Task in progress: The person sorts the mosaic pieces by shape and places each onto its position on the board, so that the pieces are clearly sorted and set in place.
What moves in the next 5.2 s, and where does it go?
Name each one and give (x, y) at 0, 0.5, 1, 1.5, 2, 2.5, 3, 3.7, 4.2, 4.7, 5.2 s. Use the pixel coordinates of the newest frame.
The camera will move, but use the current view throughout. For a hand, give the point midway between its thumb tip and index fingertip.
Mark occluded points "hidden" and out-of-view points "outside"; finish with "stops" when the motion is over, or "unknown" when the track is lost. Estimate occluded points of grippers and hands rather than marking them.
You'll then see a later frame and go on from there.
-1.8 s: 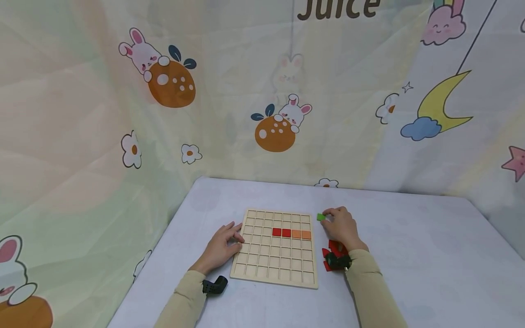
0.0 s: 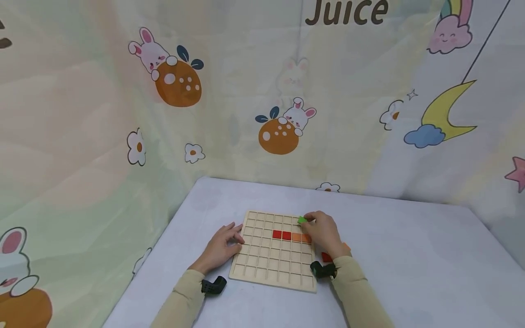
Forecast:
green square tile: (302, 220) (297, 221) (292, 220) (286, 223) (278, 228) (274, 230) (269, 231) stops
right hand: (306, 221) (300, 223) (294, 223) (288, 225) (279, 230) (275, 231) (270, 233) (269, 234) (269, 235) (269, 234) (277, 232)

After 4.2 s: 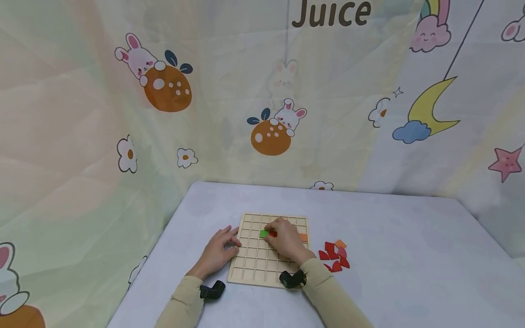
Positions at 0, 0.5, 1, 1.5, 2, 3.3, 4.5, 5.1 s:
right hand: (266, 236) (265, 235) (273, 232) (284, 233) (299, 236) (330, 244) stops

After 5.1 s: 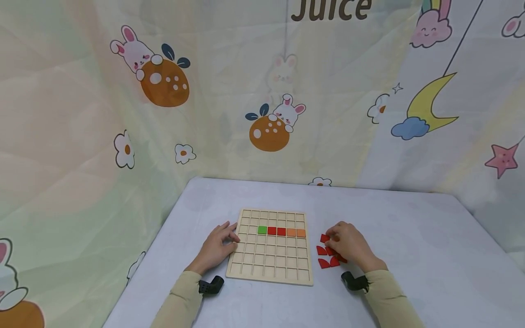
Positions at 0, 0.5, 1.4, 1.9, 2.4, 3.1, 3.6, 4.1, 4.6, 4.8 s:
red square tile: (325, 238) (321, 234) (311, 227) (298, 225) (285, 227) (269, 228) (262, 227) (255, 228) stops
right hand: (329, 243) (325, 238) (314, 231) (300, 228) (286, 230) (269, 230) (262, 229) (256, 230) stops

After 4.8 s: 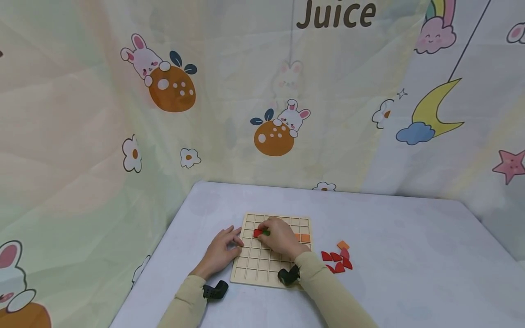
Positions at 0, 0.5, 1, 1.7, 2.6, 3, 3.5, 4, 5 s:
right hand: (259, 235) (258, 235) (258, 235) (258, 235) (273, 236) (283, 237) (293, 239) (308, 235) (340, 238)

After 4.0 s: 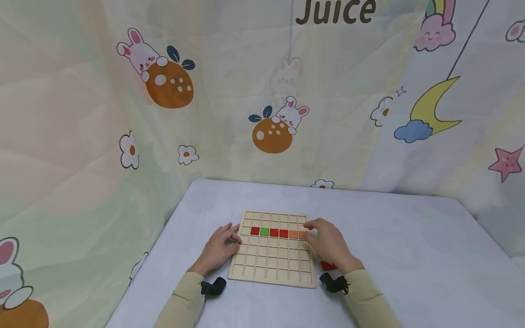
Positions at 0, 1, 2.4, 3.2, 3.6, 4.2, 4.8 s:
orange square tile: hidden hidden (337, 240) (333, 236) (328, 229) (320, 229) (303, 220)
right hand: (306, 233) (337, 235) (342, 243) (337, 239) (332, 232) (323, 230) (307, 223)

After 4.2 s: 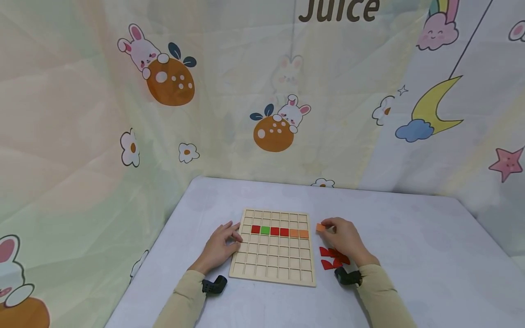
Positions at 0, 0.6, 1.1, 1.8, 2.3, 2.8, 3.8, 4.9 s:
orange square tile: (321, 228) (304, 219) (284, 217) (265, 224) (257, 229) (253, 227) (247, 228) (247, 229)
right hand: (324, 229) (308, 222) (286, 219) (265, 226) (258, 229) (253, 228) (248, 230) (255, 228)

